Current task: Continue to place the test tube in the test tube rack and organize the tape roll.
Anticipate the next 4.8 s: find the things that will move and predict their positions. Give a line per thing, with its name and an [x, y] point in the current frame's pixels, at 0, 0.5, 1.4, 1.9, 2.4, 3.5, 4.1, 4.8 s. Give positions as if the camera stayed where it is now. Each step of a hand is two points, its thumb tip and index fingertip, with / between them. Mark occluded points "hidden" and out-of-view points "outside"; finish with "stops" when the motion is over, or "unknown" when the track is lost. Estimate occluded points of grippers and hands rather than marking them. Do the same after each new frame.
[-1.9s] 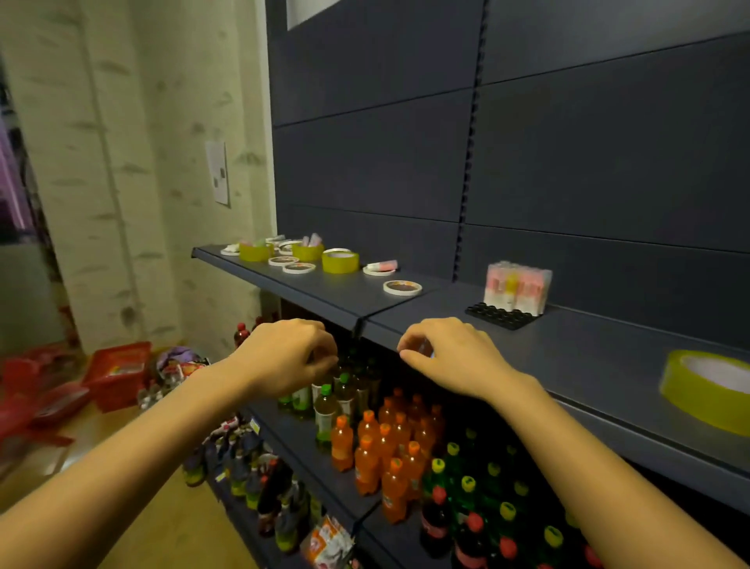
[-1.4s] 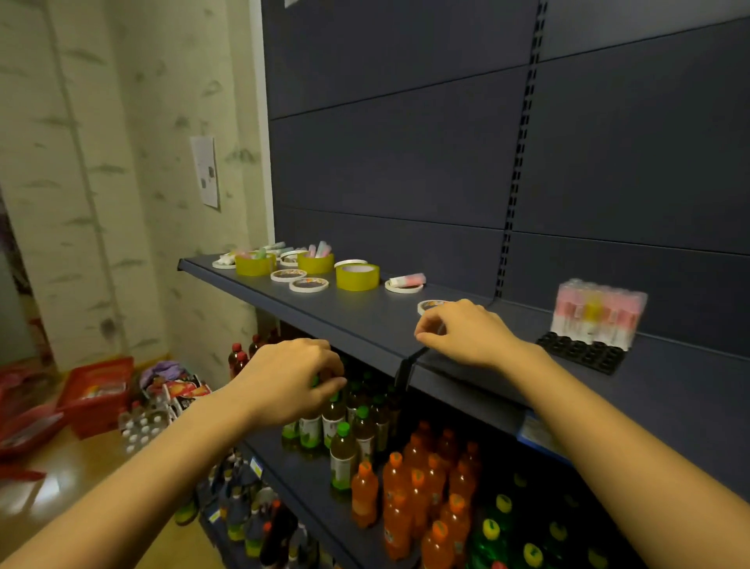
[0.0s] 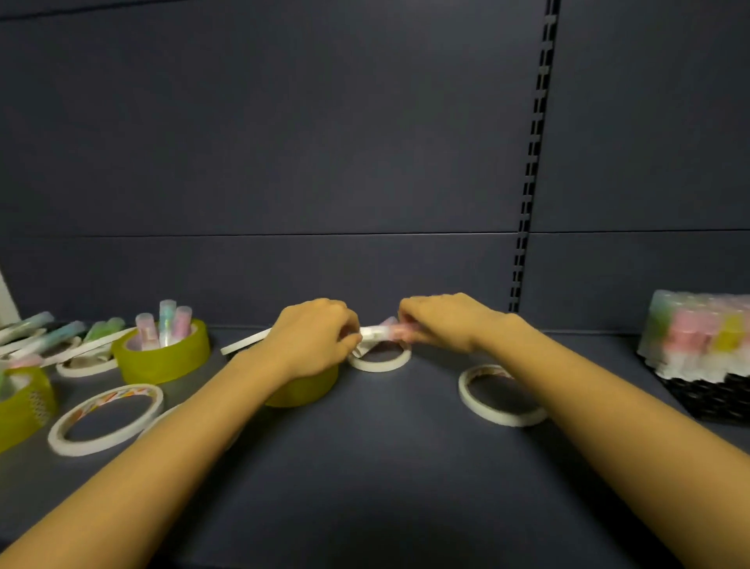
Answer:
pink test tube: [390, 333] [570, 348] outside outside outside hidden hidden hidden
purple test tube: [367, 346] [405, 329] outside outside outside hidden hidden hidden
thin white tape roll: [504, 395] [504, 395] [504, 395] [504, 395] [504, 395] [504, 395] [536, 383] outside
thin white tape roll: [379, 355] [379, 355] [379, 355] [379, 355] [379, 355] [379, 355] [381, 353] [549, 349]
left hand: [362, 327]/[362, 325] [410, 327]/[393, 325] outside outside outside [412, 352]/[403, 367] [367, 337]/[361, 330] [537, 320]/[514, 322]
right hand: [395, 331]/[409, 320] [568, 335]/[568, 322] outside outside outside [559, 358]/[570, 364] [556, 361]/[607, 397] outside

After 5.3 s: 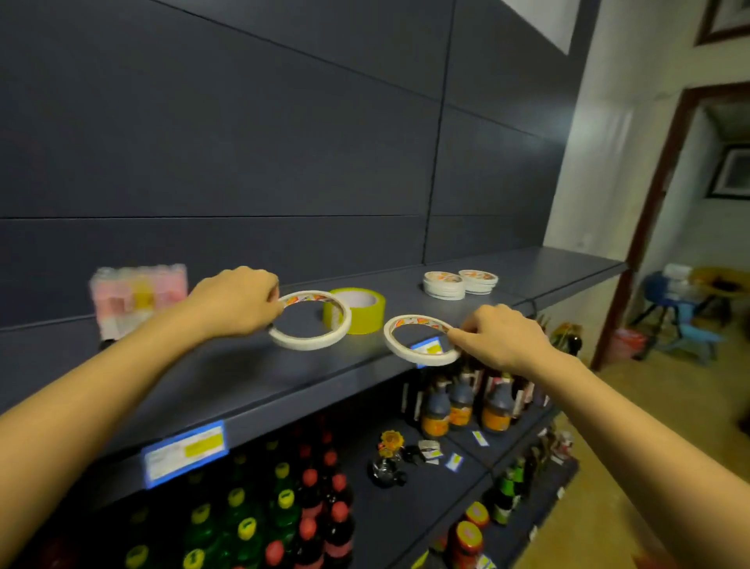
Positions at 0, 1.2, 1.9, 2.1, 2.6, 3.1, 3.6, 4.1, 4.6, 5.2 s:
thin white tape roll: [422, 340] [523, 285] [482, 271] hidden hidden hidden hidden hidden hidden hidden
thin white tape roll: [309, 319] [446, 276] stops
left hand: [283, 299]/[271, 307] [432, 267]/[423, 266] [428, 260]/[409, 259] [422, 265]/[405, 267] [327, 349]/[302, 359] unknown
right hand: [441, 323]/[471, 350] [527, 277]/[545, 296] [484, 257]/[490, 261] [469, 253]/[472, 254] [392, 310]/[384, 314] [78, 474]/[87, 477] outside unknown

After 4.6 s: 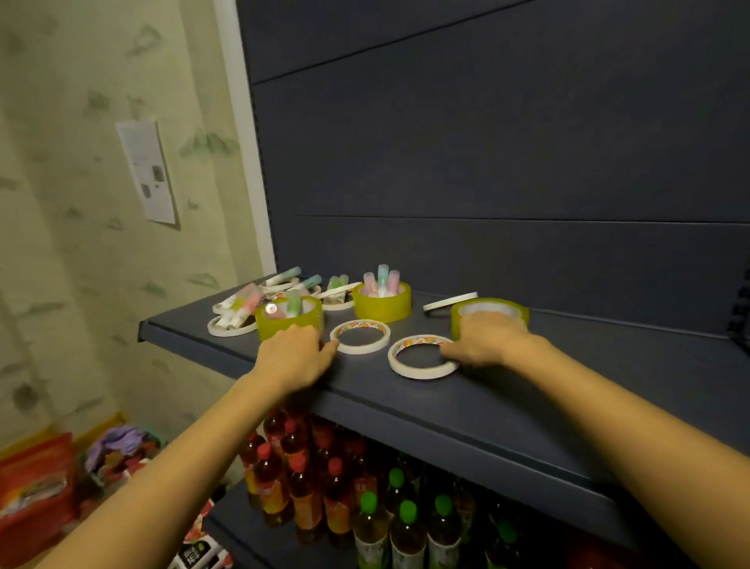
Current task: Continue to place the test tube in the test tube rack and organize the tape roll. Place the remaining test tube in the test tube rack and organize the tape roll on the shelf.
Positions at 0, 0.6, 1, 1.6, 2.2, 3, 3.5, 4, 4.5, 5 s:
thin white tape roll: [424, 357] [552, 391] outside hidden hidden hidden hidden hidden hidden hidden
thin white tape roll: [360, 337] [379, 337] [563, 348] hidden hidden hidden hidden hidden hidden hidden
left hand: [338, 333]/[316, 350] [359, 329]/[347, 342] [542, 319]/[496, 349] unknown
right hand: [439, 341]/[468, 352] [582, 375]/[635, 417] outside unknown

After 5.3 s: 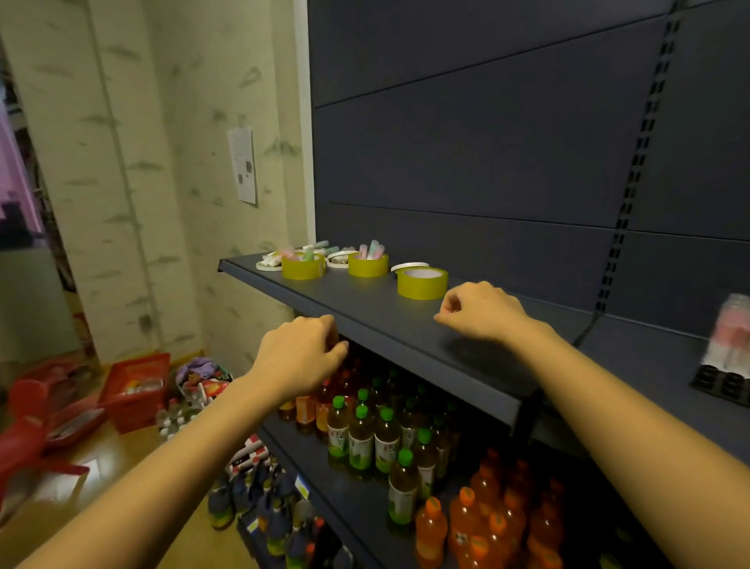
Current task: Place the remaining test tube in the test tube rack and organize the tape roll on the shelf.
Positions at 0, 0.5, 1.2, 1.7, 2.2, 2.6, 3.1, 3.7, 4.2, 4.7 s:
thin white tape roll: [410, 266] [410, 266] [409, 268] [419, 259] [576, 304] outside outside outside hidden hidden
wide yellow tape roll: [422, 283] [422, 283] [424, 285] [438, 290] [636, 378] outside hidden hidden hidden hidden
left hand: [349, 331]/[333, 327] [349, 285]/[340, 286] [392, 253]/[384, 275] [403, 254]/[387, 263] [543, 281]/[506, 285] outside/[735, 393] outside outside unknown
right hand: [436, 311]/[443, 322] [426, 265]/[444, 267] [436, 275]/[443, 283] [454, 276]/[458, 283] [683, 364]/[697, 393] outside unknown

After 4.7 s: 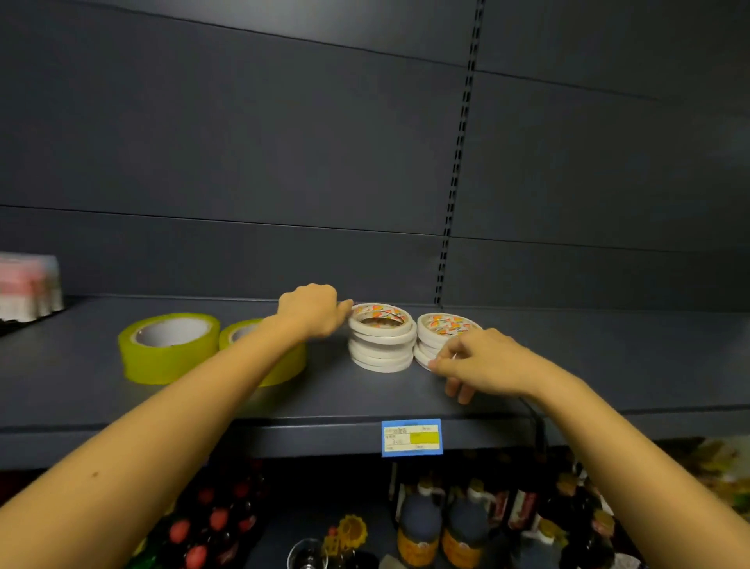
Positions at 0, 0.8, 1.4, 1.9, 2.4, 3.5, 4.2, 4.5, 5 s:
thin white tape roll: [381, 319] hidden hidden hidden hidden hidden [269, 311] stops
left hand: [350, 295]/[327, 312] outside unknown
right hand: [424, 362]/[439, 380] outside outside outside outside outside outside outside outside

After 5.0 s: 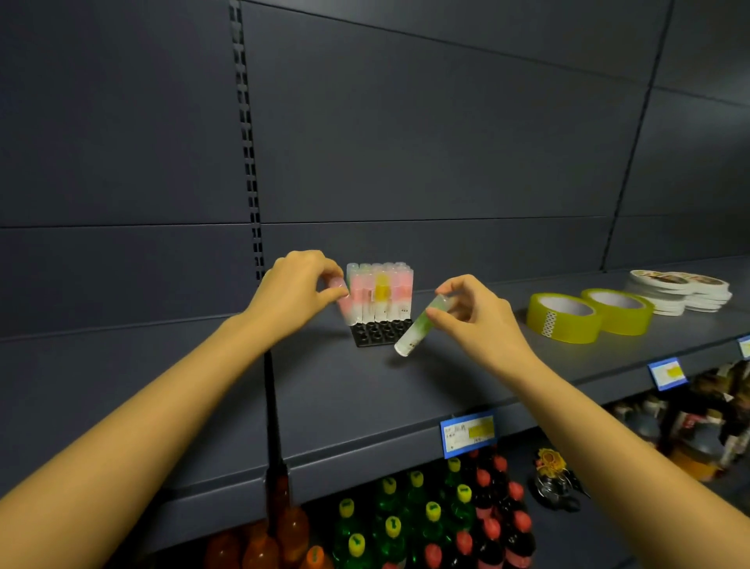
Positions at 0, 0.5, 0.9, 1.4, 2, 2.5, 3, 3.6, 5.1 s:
green test tube: [422, 326] [392, 289] [381, 293] [379, 301] hidden hidden hidden hidden hidden
wide yellow tape roll: outside outside outside outside outside outside outside outside [227, 341]
light pink test tube: outside outside outside outside outside outside outside outside [377, 306]
left hand: [349, 285]/[341, 279] [363, 279]/[355, 266] [365, 277]/[359, 273] [330, 284]/[315, 272] outside unknown
right hand: [428, 308]/[436, 294] [392, 276]/[400, 264] [371, 283]/[380, 267] [373, 276]/[367, 268] [37, 412]/[31, 397] outside outside outside [379, 285]/[386, 273]

